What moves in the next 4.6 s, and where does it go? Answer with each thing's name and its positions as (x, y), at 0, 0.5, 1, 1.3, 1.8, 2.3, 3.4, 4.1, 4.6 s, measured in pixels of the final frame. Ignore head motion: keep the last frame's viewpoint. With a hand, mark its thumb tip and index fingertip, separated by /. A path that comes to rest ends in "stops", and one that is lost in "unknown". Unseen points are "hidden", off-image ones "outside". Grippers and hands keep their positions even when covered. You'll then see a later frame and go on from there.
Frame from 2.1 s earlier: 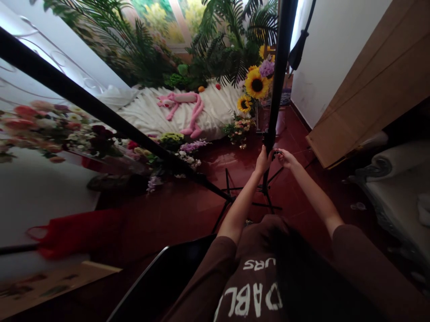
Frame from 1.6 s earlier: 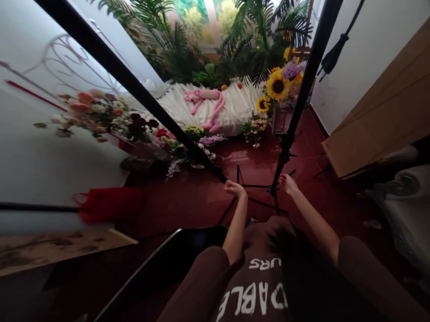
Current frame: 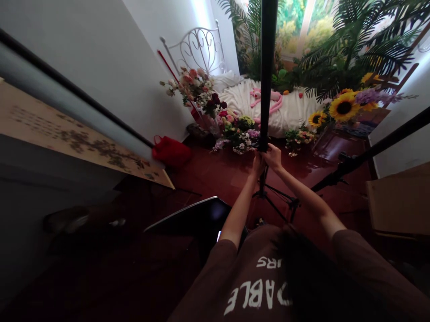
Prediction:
black telescopic light stand: (359, 159) (359, 159) (359, 159) (359, 159) (359, 159) (359, 159) (375, 145) (373, 145) (377, 142)
right hand: (257, 150)/(260, 146) (256, 119)/(257, 115) (270, 158)/(272, 162) (272, 159)/(269, 167) (268, 164)/(272, 163) (281, 170)/(276, 170) (342, 182)/(343, 184) (336, 176)/(341, 171) (365, 149)/(364, 147)

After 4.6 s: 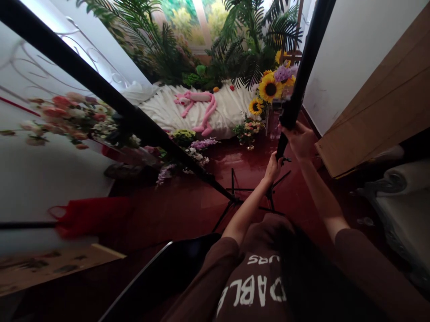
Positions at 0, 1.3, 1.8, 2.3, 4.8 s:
black telescopic light stand: (156, 137) (156, 137) (156, 137) (156, 137) (171, 138)
black telescopic light stand: (290, 116) (287, 122) (286, 124) (287, 130) (287, 130)
left hand: (281, 158)/(279, 152) (281, 158)/(280, 153) (282, 158)/(280, 152) (238, 180)/(237, 181) (203, 167)/(199, 162)
right hand: (281, 127)/(282, 125) (291, 160)/(290, 154) (289, 156)/(288, 156) (271, 174)/(270, 176) (179, 171)/(170, 158)

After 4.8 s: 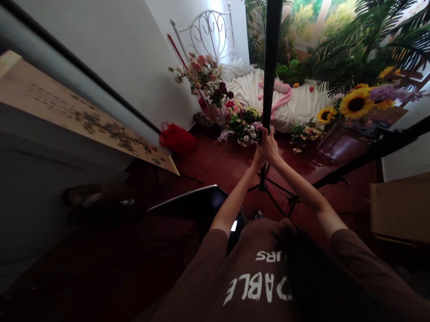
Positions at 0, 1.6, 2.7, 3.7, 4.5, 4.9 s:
black telescopic light stand: (371, 155) (371, 155) (379, 145) (380, 144) (383, 148) (374, 149)
left hand: (269, 146)/(266, 140) (268, 145)/(266, 141) (339, 174)/(339, 169) (341, 176)/(341, 172) unknown
right hand: (255, 139)/(256, 126) (272, 157)/(272, 155) (351, 184)/(342, 186) (356, 179)/(355, 180) (345, 155)/(353, 143) (347, 175)/(357, 164)

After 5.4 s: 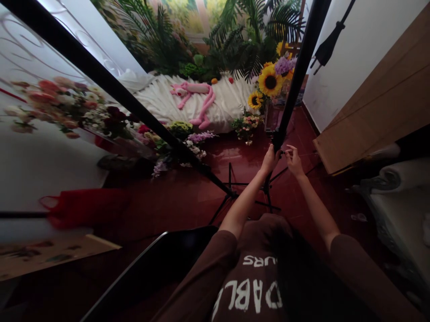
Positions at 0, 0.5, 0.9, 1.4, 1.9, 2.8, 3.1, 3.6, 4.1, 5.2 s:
black telescopic light stand: (163, 134) (163, 134) (163, 134) (163, 134) (154, 127) (151, 129) (143, 126) (135, 126) (128, 127) (153, 125)
black telescopic light stand: (286, 116) (286, 115) (286, 114) (287, 127) stops
left hand: (281, 150)/(278, 146) (280, 150)/(278, 145) (274, 156)/(273, 151) (186, 172)/(191, 170) (197, 158)/(199, 160) (198, 158)/(199, 158) unknown
right hand: (285, 152)/(286, 146) (285, 147)/(282, 146) (289, 147)/(287, 146) (273, 168)/(273, 169) (226, 167)/(226, 172) (195, 170)/(196, 157) (182, 161)/(186, 155) (145, 140)/(150, 132) (157, 139)/(159, 131) unknown

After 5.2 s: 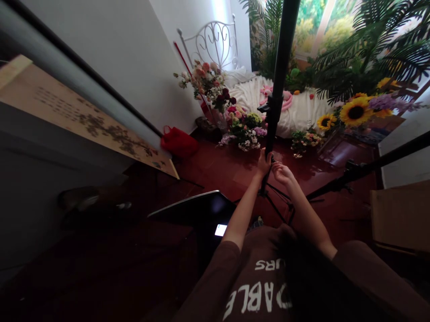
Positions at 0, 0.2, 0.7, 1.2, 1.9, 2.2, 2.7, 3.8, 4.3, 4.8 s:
black telescopic light stand: (365, 169) (365, 169) (365, 169) (365, 169) (379, 154) stops
left hand: (271, 152)/(270, 151) (271, 152)/(270, 151) (267, 155)/(268, 151) (294, 183)/(291, 179) (344, 184)/(343, 179) stops

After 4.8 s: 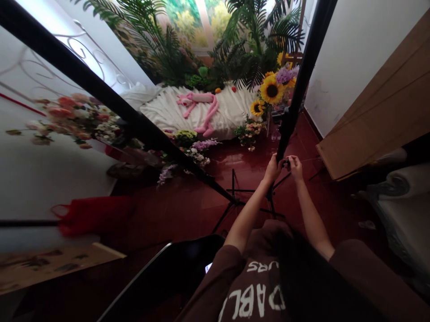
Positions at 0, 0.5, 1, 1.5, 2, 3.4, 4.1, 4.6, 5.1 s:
left hand: (283, 159)/(281, 156) (283, 160)/(281, 156) (263, 178)/(264, 181) (190, 175)/(195, 172) (197, 170)/(201, 168) (201, 168)/(201, 166) stops
right hand: (289, 155)/(289, 158) (288, 158)/(288, 158) (289, 157)/(291, 159) (273, 177)/(274, 176) (220, 176)/(216, 186) (170, 161)/(151, 139) (196, 177)/(181, 163) (214, 185)/(208, 180) (207, 177)/(209, 168)

